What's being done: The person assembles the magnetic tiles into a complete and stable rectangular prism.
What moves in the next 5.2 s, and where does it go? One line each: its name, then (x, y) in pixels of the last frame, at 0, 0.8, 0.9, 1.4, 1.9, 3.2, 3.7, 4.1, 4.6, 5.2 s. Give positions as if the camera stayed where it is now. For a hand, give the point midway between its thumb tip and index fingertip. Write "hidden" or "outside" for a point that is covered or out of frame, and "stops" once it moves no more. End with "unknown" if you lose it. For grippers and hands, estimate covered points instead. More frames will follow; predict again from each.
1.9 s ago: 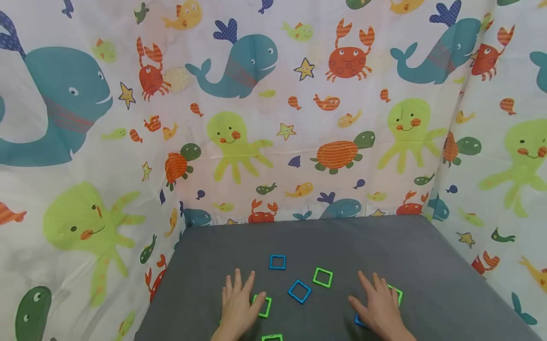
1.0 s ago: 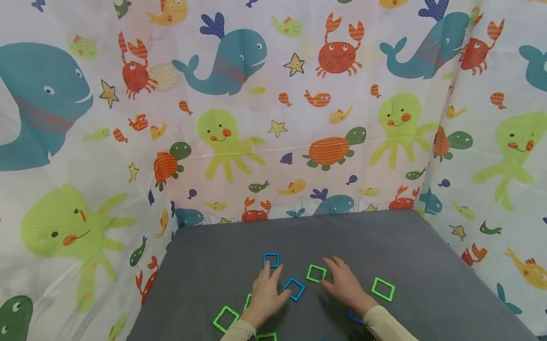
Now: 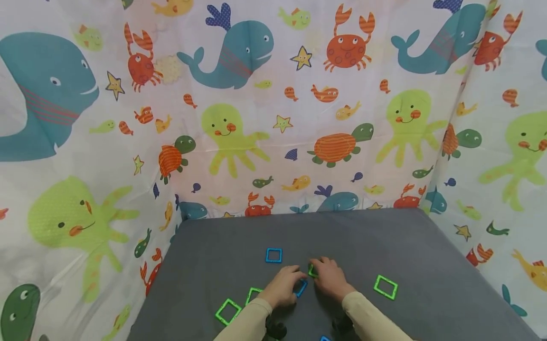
green square magnetic tile: (314, 270) (314, 271) (315, 271) (320, 280) (319, 283) stops
left hand: (301, 285) (302, 283) (302, 282) (303, 283) (306, 286) (305, 290) (305, 292) (304, 290) (287, 276) (267, 296)
right hand: (315, 267) (317, 267) (318, 268) (320, 280) (321, 286) (324, 287) stops

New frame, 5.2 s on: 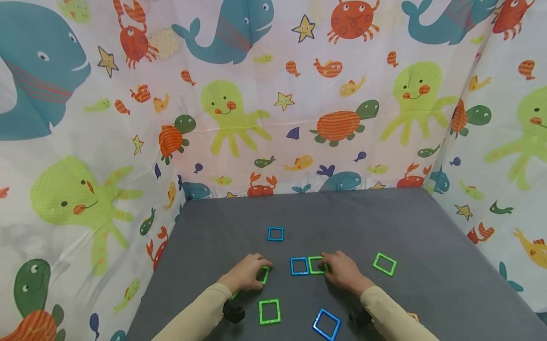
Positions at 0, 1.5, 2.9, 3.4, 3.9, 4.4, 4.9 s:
green square magnetic tile: (262, 275) (287, 254) (289, 260) stops
left hand: (269, 274) (294, 249) (295, 257) stops

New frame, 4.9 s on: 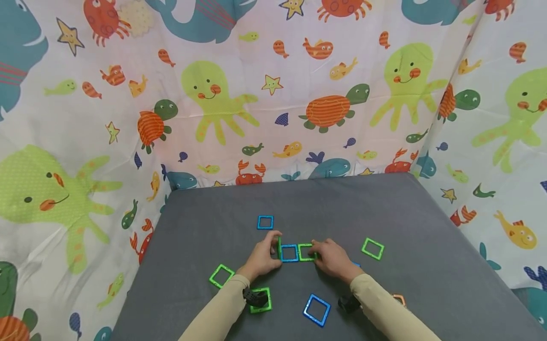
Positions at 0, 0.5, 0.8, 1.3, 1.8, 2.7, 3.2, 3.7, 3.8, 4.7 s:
green square magnetic tile: (373, 248) (373, 248) (373, 248) (373, 248) (371, 246) (371, 244) (377, 240) (361, 230) (354, 229) (290, 235)
right hand: (315, 254) (315, 255) (314, 256) (328, 243) (371, 247) (370, 246) (378, 236) (362, 227) (354, 225) (292, 229)

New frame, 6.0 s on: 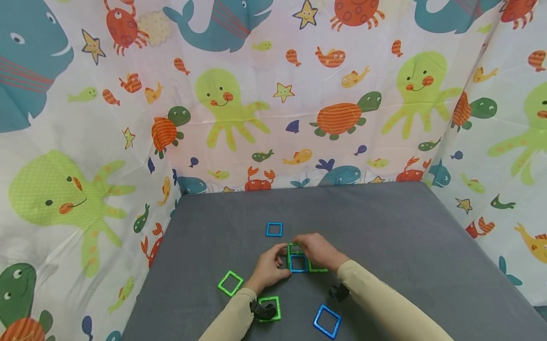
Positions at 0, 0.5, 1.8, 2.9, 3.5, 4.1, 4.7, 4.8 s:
left hand: (292, 257) (292, 257) (293, 257) (294, 256) (292, 245) stops
right hand: (297, 243) (297, 243) (312, 262) stops

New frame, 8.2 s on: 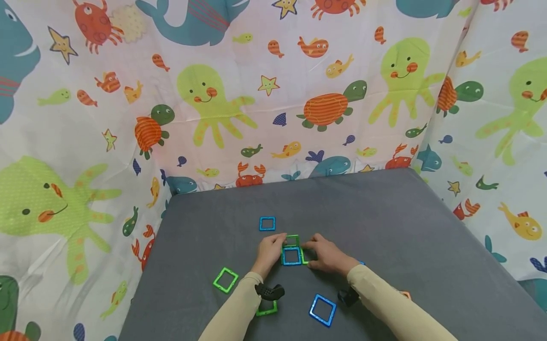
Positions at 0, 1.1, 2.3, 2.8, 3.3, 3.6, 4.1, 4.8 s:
green square magnetic tile: (308, 256) (308, 256) (308, 257) (308, 266) (298, 269) stops
green square magnetic tile: (283, 253) (283, 253) (282, 250) (286, 247) (291, 239) stops
green square magnetic tile: (291, 241) (291, 241) (291, 242) (298, 244) stops
blue square magnetic tile: (268, 224) (268, 224) (268, 222) (271, 224) (268, 233) (267, 241) (271, 252) (273, 251)
left hand: (288, 235) (293, 233) (278, 221) (275, 222) (272, 230) (272, 238) (269, 240) (268, 241)
right hand: (306, 254) (306, 254) (306, 255) (307, 263) (302, 270) (299, 271) stops

